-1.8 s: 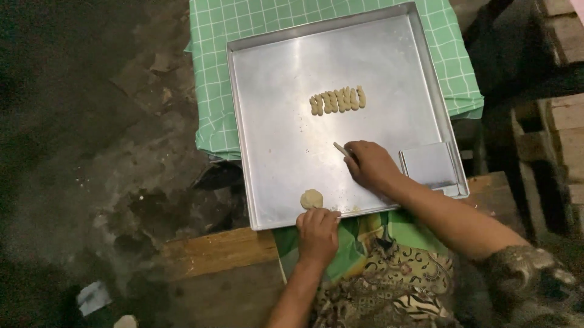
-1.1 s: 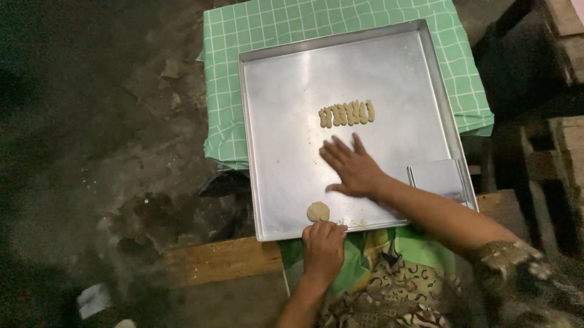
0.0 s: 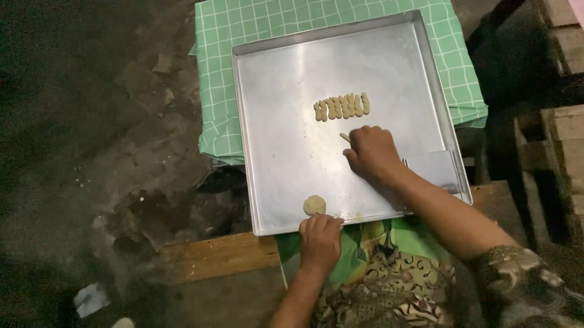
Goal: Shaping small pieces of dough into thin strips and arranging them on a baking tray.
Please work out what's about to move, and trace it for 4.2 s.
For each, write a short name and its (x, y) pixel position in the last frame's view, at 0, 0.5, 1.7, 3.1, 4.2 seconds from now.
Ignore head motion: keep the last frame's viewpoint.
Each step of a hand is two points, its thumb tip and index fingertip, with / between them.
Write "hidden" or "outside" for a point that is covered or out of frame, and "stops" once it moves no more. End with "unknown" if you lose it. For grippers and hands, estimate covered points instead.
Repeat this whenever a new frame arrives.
thin dough strip: (347, 138) (361, 150) (346, 147) (350, 162) hidden
right hand: (347, 151)/(357, 151) (325, 176)/(345, 142) (327, 148)/(344, 118) (342, 183)/(346, 144) (338, 174)/(351, 145)

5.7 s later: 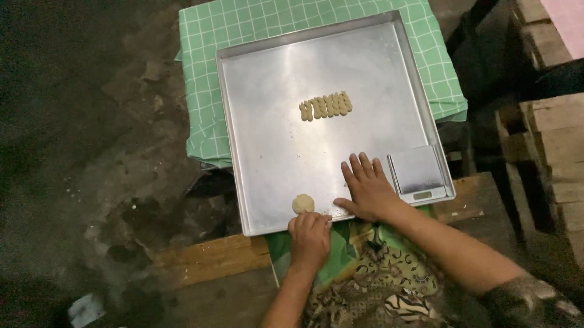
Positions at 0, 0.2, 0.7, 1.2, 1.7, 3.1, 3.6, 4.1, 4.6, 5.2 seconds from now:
thin dough strip: (348, 185) (347, 172) (345, 140) (348, 166) (339, 168) (352, 172) (364, 179) (378, 184) (375, 188) (374, 198)
left hand: (327, 225)/(330, 219) (327, 226)/(330, 220) (331, 223)/(330, 221) (329, 224)/(331, 218) (328, 224)/(332, 218) (346, 195)/(342, 183) (364, 180)/(357, 177) (365, 179)/(364, 179) (379, 192)/(373, 183) (372, 207)/(373, 202)
right hand: (334, 201)/(343, 163) (322, 156)/(333, 122) (325, 176)/(327, 139) (344, 196)/(353, 158) (326, 183)/(329, 146) (353, 170)/(354, 171) (368, 183)/(365, 175) (376, 192)/(373, 175) (383, 180)/(380, 178) (375, 195)/(374, 185)

